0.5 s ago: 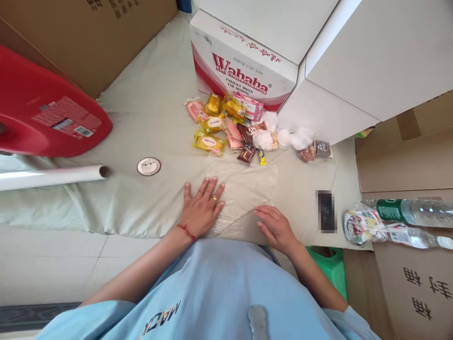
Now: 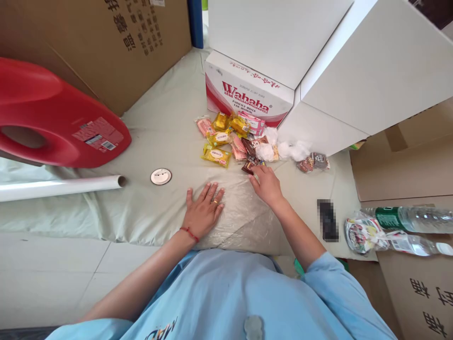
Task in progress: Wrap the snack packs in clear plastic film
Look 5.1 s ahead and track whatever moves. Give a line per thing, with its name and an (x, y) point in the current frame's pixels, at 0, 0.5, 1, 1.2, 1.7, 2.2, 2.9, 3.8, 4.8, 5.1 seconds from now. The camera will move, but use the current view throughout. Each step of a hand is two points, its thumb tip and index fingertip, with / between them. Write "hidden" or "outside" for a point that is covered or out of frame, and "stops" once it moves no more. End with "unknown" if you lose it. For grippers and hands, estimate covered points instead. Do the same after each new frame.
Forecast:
clear plastic film sheet: (244, 212) (244, 212) (244, 212) (244, 212) (244, 212) (244, 212) (244, 212) (244, 212) (237, 205) (233, 206)
dark brown snack pack: (251, 165) (264, 159) (238, 204) (236, 204) (252, 195) (234, 201) (237, 203) (237, 203) (237, 203) hidden
dark brown snack pack: (248, 147) (248, 147) (248, 147) (248, 147) (248, 147) (248, 147) (259, 149) (235, 200) (238, 202) (238, 202)
left hand: (222, 204)/(226, 189) (222, 204)/(226, 188) (222, 204)/(226, 188) (222, 205)/(226, 188) (223, 205)/(225, 189) (221, 204)/(226, 188) (221, 205)/(225, 189) (221, 205)/(225, 189) (196, 224)/(215, 214) (207, 227)/(214, 213)
right hand: (250, 178)/(249, 170) (271, 162)/(267, 159) (253, 212)/(245, 204) (240, 213)/(238, 201) (259, 196)/(251, 191) (237, 209)/(236, 196) (261, 157)/(260, 151) (241, 209)/(235, 196) (257, 231)/(251, 229) (258, 198)/(254, 199)

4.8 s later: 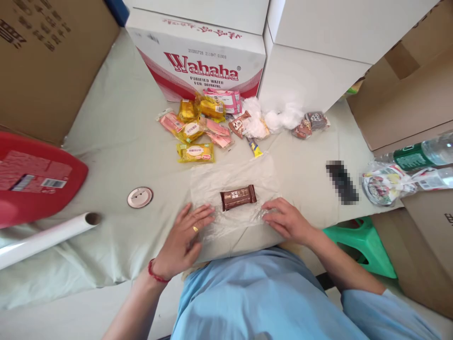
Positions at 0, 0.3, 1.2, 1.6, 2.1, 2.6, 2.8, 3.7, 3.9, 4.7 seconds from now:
clear plastic film sheet: (237, 200) (233, 204) (231, 189) (223, 190) (216, 199) (219, 200) (219, 199) (230, 197) (219, 198) (243, 180)
dark brown snack pack: (238, 196) (238, 196) (237, 194) (229, 195) (224, 197) (224, 197) (225, 197) (230, 196) (220, 197) (243, 179)
left hand: (198, 236)/(217, 218) (212, 235)/(216, 217) (222, 203)/(233, 193) (215, 205)/(226, 200) (213, 195)/(218, 189) (213, 201)/(207, 197) (211, 200)/(210, 205) (237, 218)/(243, 200) (234, 221)/(242, 208) (209, 231)/(219, 229)
right hand: (268, 221)/(261, 221) (259, 186)/(254, 188) (234, 171)/(234, 170) (238, 203)/(227, 204) (239, 202)/(229, 208) (234, 210)/(226, 204) (234, 208)/(226, 205) (245, 191)/(246, 192) (224, 192)/(223, 194) (250, 183)/(246, 176)

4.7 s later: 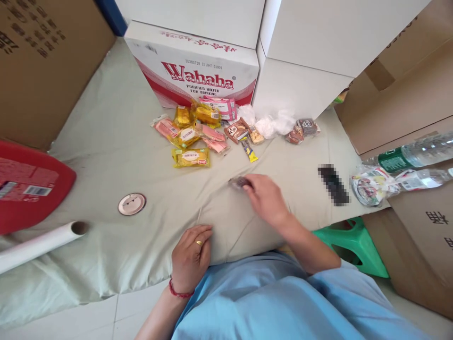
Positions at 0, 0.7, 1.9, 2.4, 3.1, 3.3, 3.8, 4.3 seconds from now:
clear plastic film sheet: (239, 183) hidden (308, 141) stops
dark brown snack pack: (239, 183) hidden (308, 141) stops
clear plastic film sheet: (265, 127) (265, 127) (250, 196) (235, 204) (232, 210) (241, 206) (239, 193) (241, 200)
left hand: (206, 237)/(215, 235) (210, 236)/(217, 234) (226, 218)/(229, 208) (219, 205)/(216, 214) (234, 217)/(228, 211) (224, 213)/(221, 212) (190, 201)/(192, 204) (196, 204)/(196, 201)

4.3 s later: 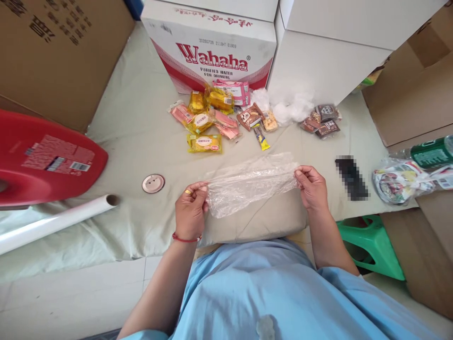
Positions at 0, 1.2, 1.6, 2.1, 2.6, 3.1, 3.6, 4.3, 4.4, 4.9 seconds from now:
clear plastic film sheet: (251, 186) (228, 179) (237, 190) (236, 186) (235, 187) (241, 190) (244, 193) (239, 202) stops
left hand: (208, 186)/(208, 184) (249, 193)/(243, 197) (241, 210)/(233, 216) (203, 199)/(201, 200) (207, 182)/(205, 187) (216, 190)/(214, 184) (219, 201)/(212, 177) (219, 195)/(216, 175) (219, 195)/(216, 175) (226, 200)/(217, 176)
right hand: (296, 172)/(297, 170) (268, 196)/(264, 195) (282, 178)/(280, 180) (263, 168)/(265, 157) (261, 170)/(263, 174) (269, 175)/(271, 181) (285, 178)/(283, 172) (240, 241)/(229, 237) (236, 262)/(227, 260) (253, 189)/(246, 186)

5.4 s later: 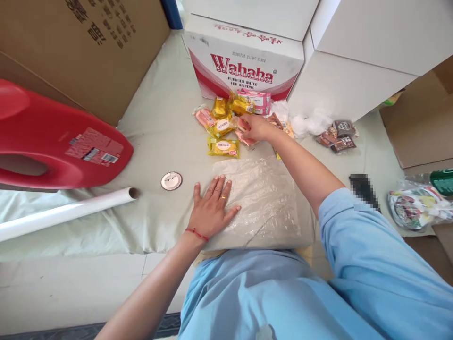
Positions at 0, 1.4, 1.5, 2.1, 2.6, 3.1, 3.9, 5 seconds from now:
clear plastic film sheet: (256, 201) (256, 201) (256, 201) (256, 201) (259, 196) (256, 192) (257, 190) (258, 200)
pink wafer snack packs: (243, 131) (256, 188) (252, 194) (252, 197) (258, 195) (258, 195) (256, 192) (252, 198)
right hand: (244, 137)/(243, 124) (261, 195)/(255, 180) (259, 198)/(251, 185) (262, 207)/(254, 186) (285, 230)/(277, 228) (282, 185)/(276, 185) (258, 185)/(256, 181) (254, 191)/(251, 194)

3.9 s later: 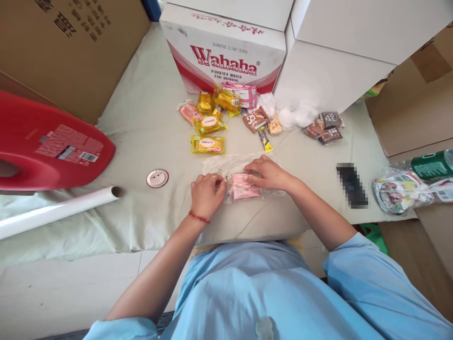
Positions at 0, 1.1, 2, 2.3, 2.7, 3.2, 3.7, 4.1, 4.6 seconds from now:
clear plastic film sheet: (242, 181) (240, 190) (239, 190) (234, 187) (233, 190) (225, 191) (226, 191) (229, 192) (244, 185)
pink wafer snack packs: (245, 186) (240, 191) (241, 190) (237, 188) (236, 190) (235, 190) (235, 194) (234, 194) (241, 189)
left hand: (225, 180)/(224, 181) (234, 201)/(239, 193) (241, 195)/(242, 195) (232, 199)/(236, 202) (224, 184)/(224, 173) (207, 179)/(204, 161) (194, 181)/(196, 186) (218, 194)/(213, 195) (245, 198)/(247, 198)
right hand: (246, 178)/(245, 175) (243, 185)/(240, 188) (246, 188)/(238, 187) (246, 204)/(230, 192) (245, 202)/(228, 196) (246, 202)/(228, 197) (245, 203)/(227, 201) (243, 203)/(228, 202) (245, 210)/(232, 206)

